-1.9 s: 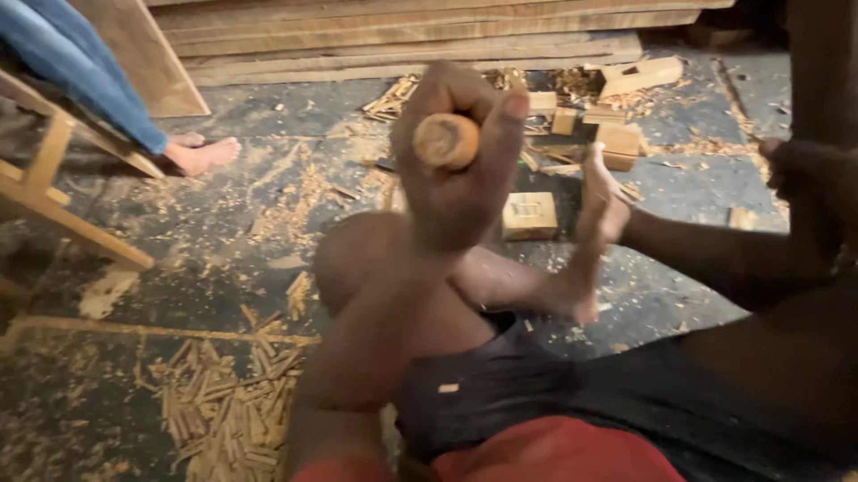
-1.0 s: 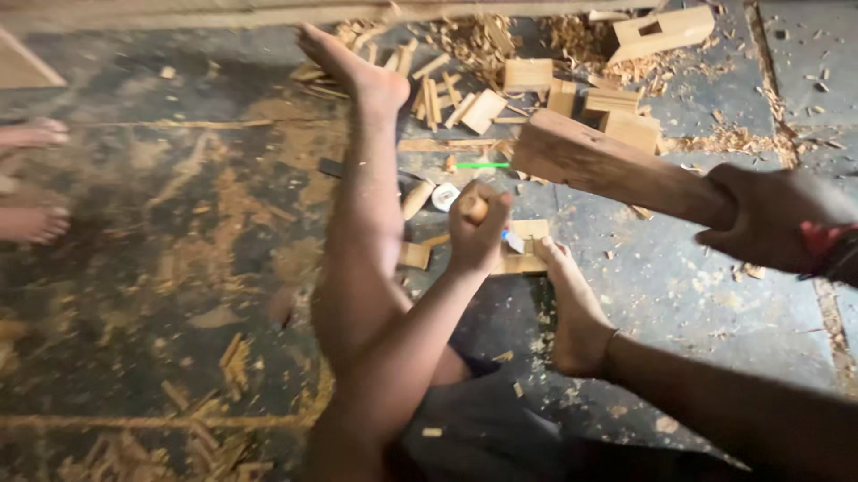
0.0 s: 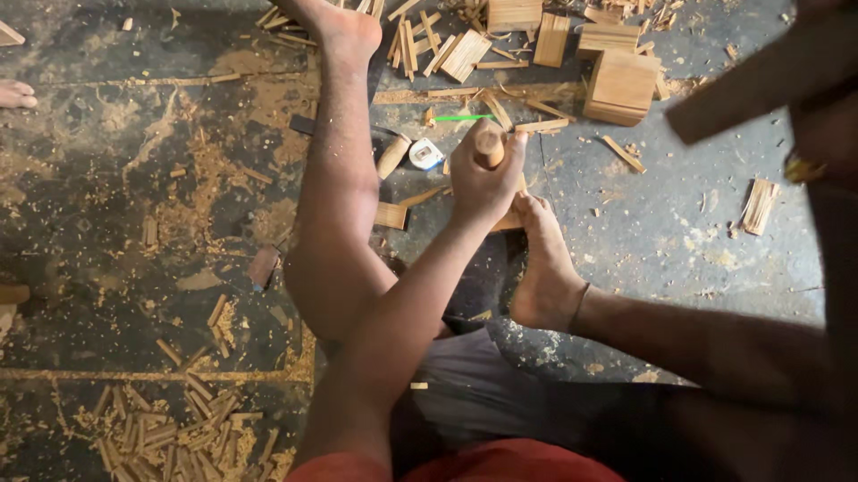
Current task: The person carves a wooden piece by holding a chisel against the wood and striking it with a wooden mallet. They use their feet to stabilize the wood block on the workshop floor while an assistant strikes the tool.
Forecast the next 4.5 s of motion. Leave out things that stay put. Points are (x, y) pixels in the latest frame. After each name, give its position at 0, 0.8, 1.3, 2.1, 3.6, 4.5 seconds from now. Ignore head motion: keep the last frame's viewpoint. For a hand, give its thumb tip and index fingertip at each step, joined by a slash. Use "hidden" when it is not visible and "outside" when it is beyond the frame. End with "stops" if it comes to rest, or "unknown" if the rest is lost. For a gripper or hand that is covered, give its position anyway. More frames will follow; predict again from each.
wood-handled chisel: (491, 150) (463, 182) (431, 166) (479, 167) (556, 240) (451, 136)
wooden mallet: (764, 80) (511, 128) (589, 162) (577, 187) (641, 184) (602, 208)
left hand: (519, 138)/(506, 152) (487, 159)/(485, 174) (389, 123)/(395, 134) (491, 133)/(480, 150) (601, 230)/(569, 234) (446, 84)/(439, 99)
right hand: (521, 198)/(502, 202) (570, 129)/(594, 117) (574, 213)/(576, 216) (566, 230)/(562, 231) (599, 244)/(604, 247) (585, 249)/(588, 257)

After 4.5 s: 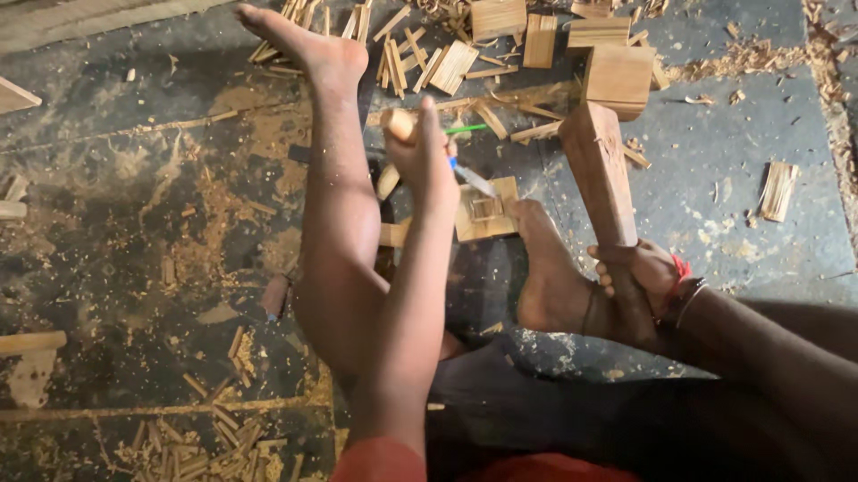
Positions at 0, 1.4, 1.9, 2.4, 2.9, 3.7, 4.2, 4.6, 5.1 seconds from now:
wood-handled chisel: (440, 155) (486, 153) (471, 145) (449, 152) (457, 170) (450, 188) (439, 190) (430, 181) (484, 171)
wooden mallet: (607, 208) (575, 117) (599, 205) (607, 175) (725, 186) (567, 58) (468, 97) (593, 174) (589, 214)
wood block with carved recess: (487, 209) (487, 209) (487, 209) (487, 209) (487, 209) (487, 209) (487, 209) (487, 209) (496, 232)
left hand: (428, 104)/(423, 119) (503, 146)/(499, 129) (503, 123)/(490, 142) (479, 131)/(471, 143) (482, 150)/(473, 157) (466, 166)/(455, 170) (438, 165)/(432, 171) (412, 140)/(407, 148) (523, 170)/(504, 179)
right hand: (593, 251)/(598, 260) (674, 183)/(701, 174) (591, 256)/(601, 270) (610, 248)/(625, 251) (534, 197)/(510, 203) (539, 108)/(544, 98) (499, 199)/(472, 202) (577, 229)/(583, 220) (575, 222)/(574, 240)

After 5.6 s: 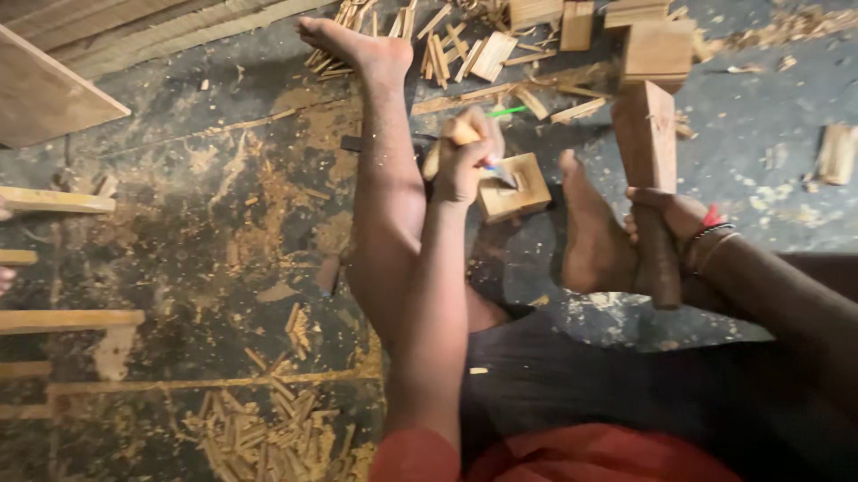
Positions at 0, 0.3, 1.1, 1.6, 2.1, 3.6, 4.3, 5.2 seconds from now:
wood-handled chisel: (483, 158) (480, 163) (472, 204) (476, 151) (510, 199) (523, 174) (533, 206) (506, 169)
wooden mallet: (650, 185) (655, 168) (657, 150) (645, 161) (648, 171) (575, 117) (630, 166) (627, 171)
wood block with carved recess: (512, 186) (489, 204) stops
left hand: (494, 142)/(483, 148) (477, 132)/(481, 154) (495, 180)/(493, 193) (462, 91)/(463, 115) (544, 182)/(527, 198) (557, 162)/(550, 158) (562, 193)/(546, 200) (536, 156)/(524, 171)
right hand: (628, 192)/(629, 214) (631, 186)/(634, 198) (633, 177)/(634, 186) (624, 191)/(630, 198) (632, 191)/(629, 204) (589, 155)/(593, 137) (616, 203)/(616, 208) (610, 203)/(612, 208)

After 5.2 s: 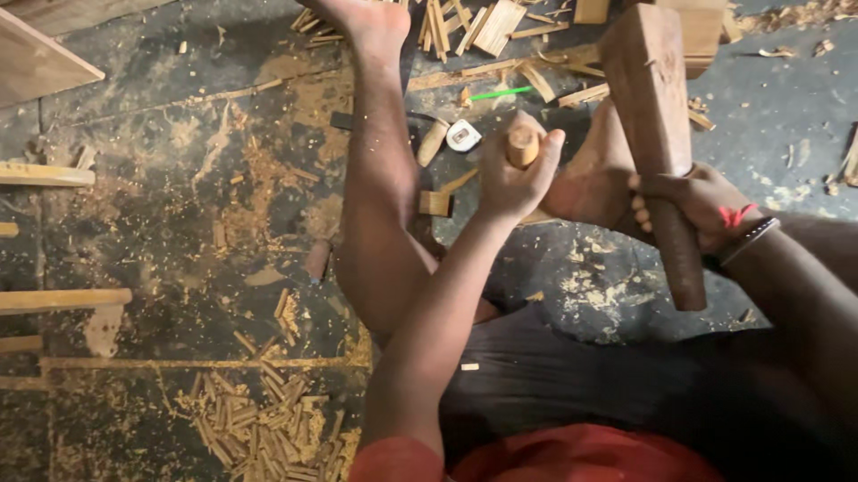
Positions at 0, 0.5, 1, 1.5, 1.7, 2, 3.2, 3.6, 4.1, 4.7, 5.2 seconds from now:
wood-handled chisel: (521, 147) (525, 157) (542, 156) (546, 157) (507, 148) (466, 149) (471, 190) (483, 189) (464, 199) (462, 197) (494, 192)
wooden mallet: (660, 147) (648, 145) (646, 143) (855, 35) outside (651, 103) (627, 27) (340, 62) (359, 120) (519, 130) (607, 118)
left hand: (557, 133)/(542, 150) (560, 139)/(548, 155) (577, 143)/(562, 159) (582, 145)/(565, 148) (528, 122)/(519, 127) (467, 98)/(457, 104) (506, 171)/(492, 184) (507, 166)/(498, 178) (459, 176)/(451, 180) (449, 176)/(437, 181) (527, 177)/(511, 191)
right hand: (637, 184)/(638, 188) (629, 196)/(633, 195) (626, 200)/(632, 194) (711, 115)/(725, 89) (687, 103)/(715, 83) (631, 143)/(626, 147) (560, 63)/(571, 21) (451, 67)/outside (470, 150)/(446, 91) (558, 151)/(556, 110) (594, 145)/(596, 149)

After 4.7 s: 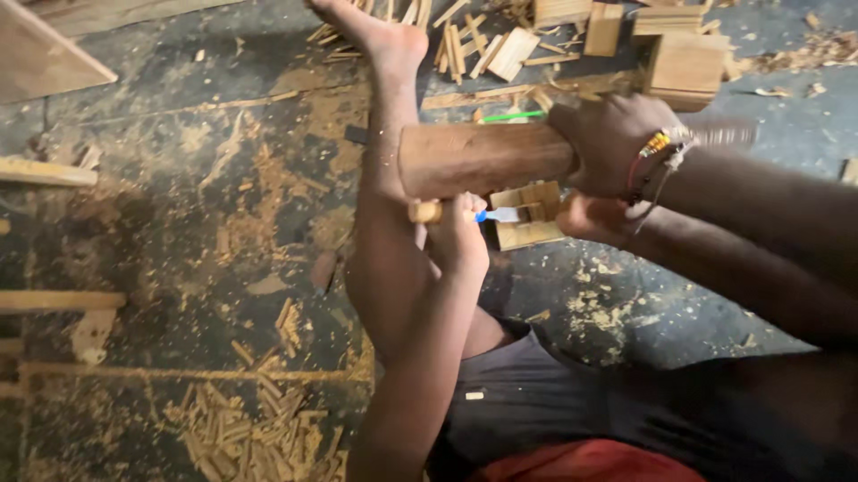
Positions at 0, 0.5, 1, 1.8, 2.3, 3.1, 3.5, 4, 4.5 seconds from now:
wood-handled chisel: (472, 214) (511, 209) (453, 202) (445, 193) (537, 149) (532, 152) (538, 141) (540, 149) (563, 156)
wooden mallet: (536, 154) (613, 151) (624, 146) (628, 143) (626, 144) (647, 135) (815, 101) (780, 225) (822, 175)
left hand: (461, 193)/(449, 197) (543, 197)/(527, 209) (422, 167)/(429, 181) (393, 172)/(414, 192) (579, 143)/(550, 161) (575, 147)/(558, 149) (579, 146)/(558, 156) (577, 136)/(564, 152) (600, 156)/(582, 164)
right hand: (572, 176)/(572, 138) (600, 175)/(601, 179) (607, 155)/(606, 164) (615, 151)/(611, 167) (616, 154)/(611, 171) (621, 166)/(620, 166) (726, 164)/(726, 151) (605, 187)/(599, 153) (562, 186)/(553, 148)

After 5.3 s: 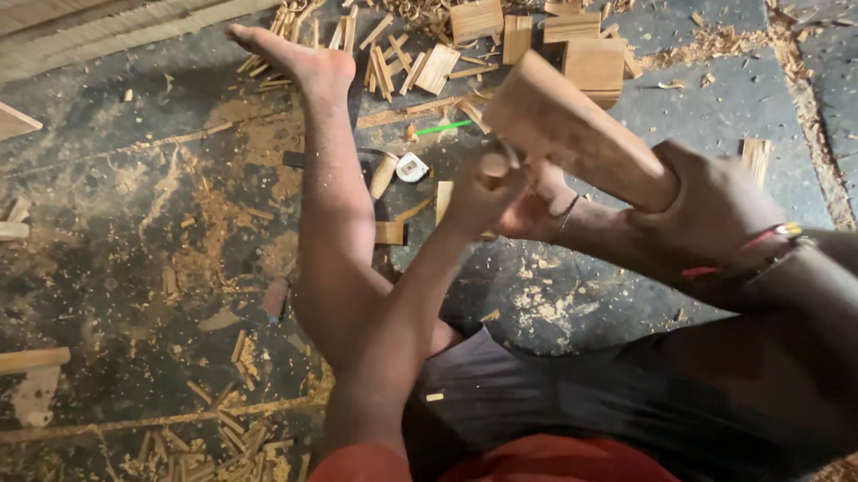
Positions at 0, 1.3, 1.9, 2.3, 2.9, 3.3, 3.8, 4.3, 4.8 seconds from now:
wood-handled chisel: (495, 169) (401, 171) (411, 175) (413, 192) (396, 186) (392, 193) (406, 180) (409, 155) (427, 163)
wooden mallet: (583, 138) (595, 112) (413, 103) (467, 109) (526, 115) (543, 118) (576, 123) (569, 109) (440, 77)
left hand: (519, 176)/(517, 165) (414, 148)/(407, 159) (433, 157)/(425, 168) (414, 164)/(404, 167) (412, 159)/(400, 166) (379, 155)/(384, 165) (423, 149)/(415, 162) (435, 133)/(426, 139) (450, 140)/(443, 141)
right hand: (631, 218)/(657, 175) (580, 189)/(585, 179) (481, 112)/(477, 79) unknown

